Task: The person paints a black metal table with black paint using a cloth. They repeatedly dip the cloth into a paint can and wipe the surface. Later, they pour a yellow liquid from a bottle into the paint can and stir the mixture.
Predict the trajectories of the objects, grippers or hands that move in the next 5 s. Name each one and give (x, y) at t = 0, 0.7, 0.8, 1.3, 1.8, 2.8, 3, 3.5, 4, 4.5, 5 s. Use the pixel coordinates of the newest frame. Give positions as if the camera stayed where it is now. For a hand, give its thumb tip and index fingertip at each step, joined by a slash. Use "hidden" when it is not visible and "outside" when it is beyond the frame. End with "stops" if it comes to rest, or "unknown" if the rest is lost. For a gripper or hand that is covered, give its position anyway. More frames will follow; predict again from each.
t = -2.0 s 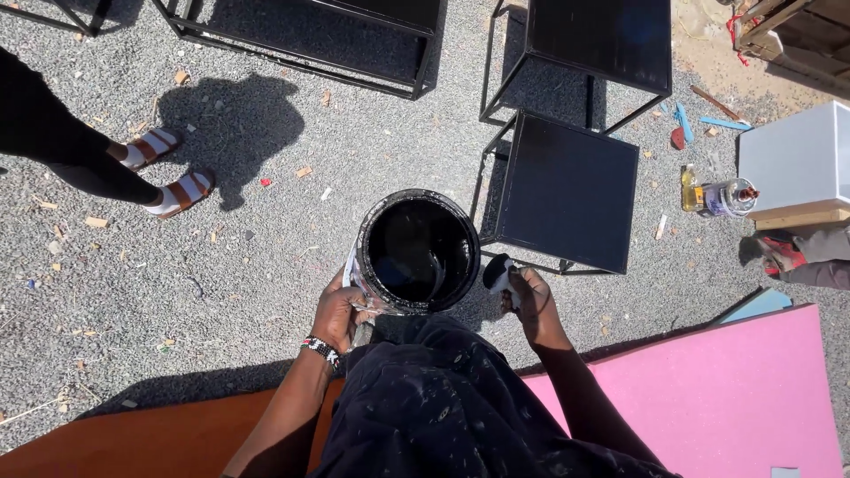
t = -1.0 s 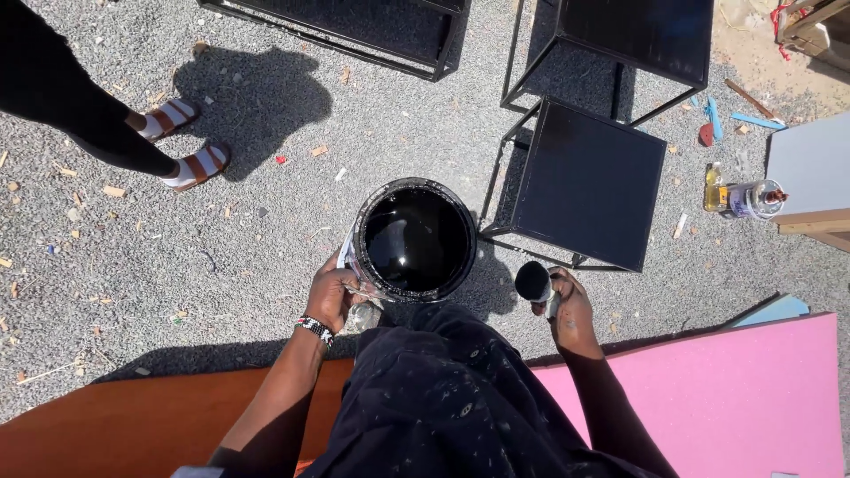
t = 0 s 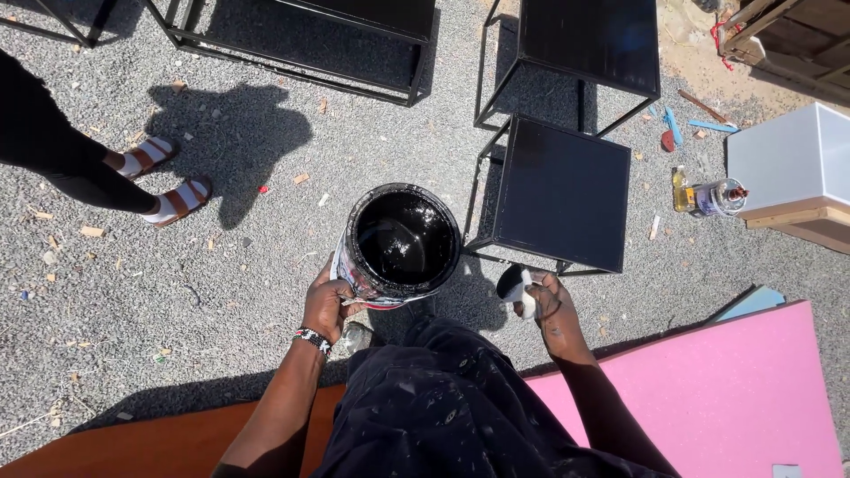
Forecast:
open can of black paint: (398, 248) (404, 258) (393, 260) (395, 259) (382, 249) (398, 252) (398, 264) (395, 265) (393, 267) (393, 272) (399, 271)
paint-soaked white cloth pad: (515, 287) (510, 276) (514, 282) (506, 284) (505, 288) (508, 285) (509, 289) (496, 296) (490, 302) (477, 307) (483, 308)
left hand: (349, 294)/(334, 261) (361, 310)/(346, 275) (348, 308)/(334, 274) (344, 307)/(330, 272) (337, 299)/(321, 260) (346, 301)/(335, 266) (349, 309)/(339, 273) (343, 311)/(331, 272) (344, 313)/(331, 277) (343, 315)/(330, 277) (348, 314)/(337, 270)
right hand: (529, 286)/(527, 279) (526, 279)/(517, 273) (528, 287)/(520, 278) (523, 281)/(512, 274) (509, 270)/(500, 281) (509, 266)/(509, 282) (511, 266)/(508, 280) (500, 274)/(492, 281) (493, 281)/(486, 287) stops

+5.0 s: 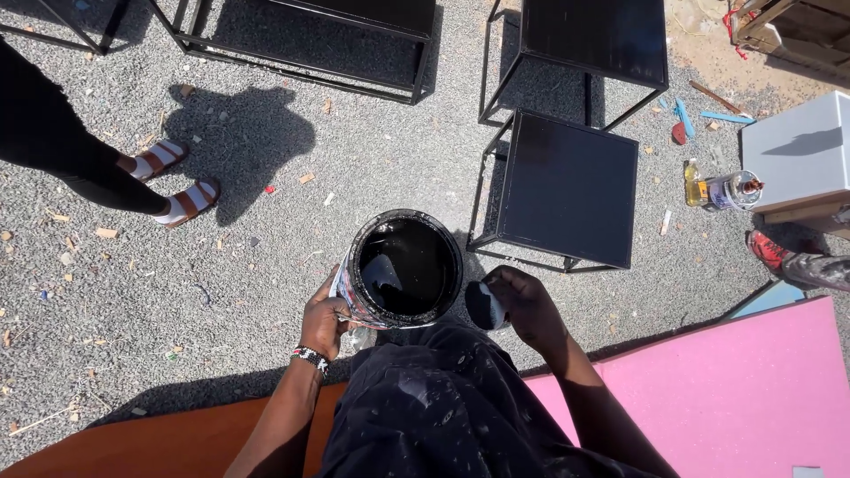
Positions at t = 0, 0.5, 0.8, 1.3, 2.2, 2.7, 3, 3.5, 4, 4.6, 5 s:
open can of black paint: (401, 270) (389, 251) (416, 264) (414, 268) (415, 265) (411, 268) (425, 263) (429, 270) (425, 269) (418, 265) (415, 268)
paint-soaked white cloth pad: (485, 305) (509, 301) (498, 304) (503, 304) (509, 305) (517, 308) (510, 309) (513, 312) stops
left hand: (350, 312)/(340, 269) (347, 303)/(331, 266) (361, 310)/(351, 270) (358, 307)/(351, 266) (356, 303)/(350, 262) (352, 299)/(349, 255) (369, 300)/(366, 256) (369, 299)/(366, 259) (366, 298)/(363, 258) (355, 293)/(355, 252) (355, 291)/(357, 252)
right hand: (490, 283)/(483, 288) (512, 275)/(508, 286) (507, 277)/(498, 284) (510, 280)/(502, 285) (516, 279)/(508, 286) (522, 284)/(515, 297) (522, 284)/(515, 298) (523, 286)/(518, 300) (520, 283)/(517, 304) (523, 283)/(518, 300) (521, 280)/(513, 296)

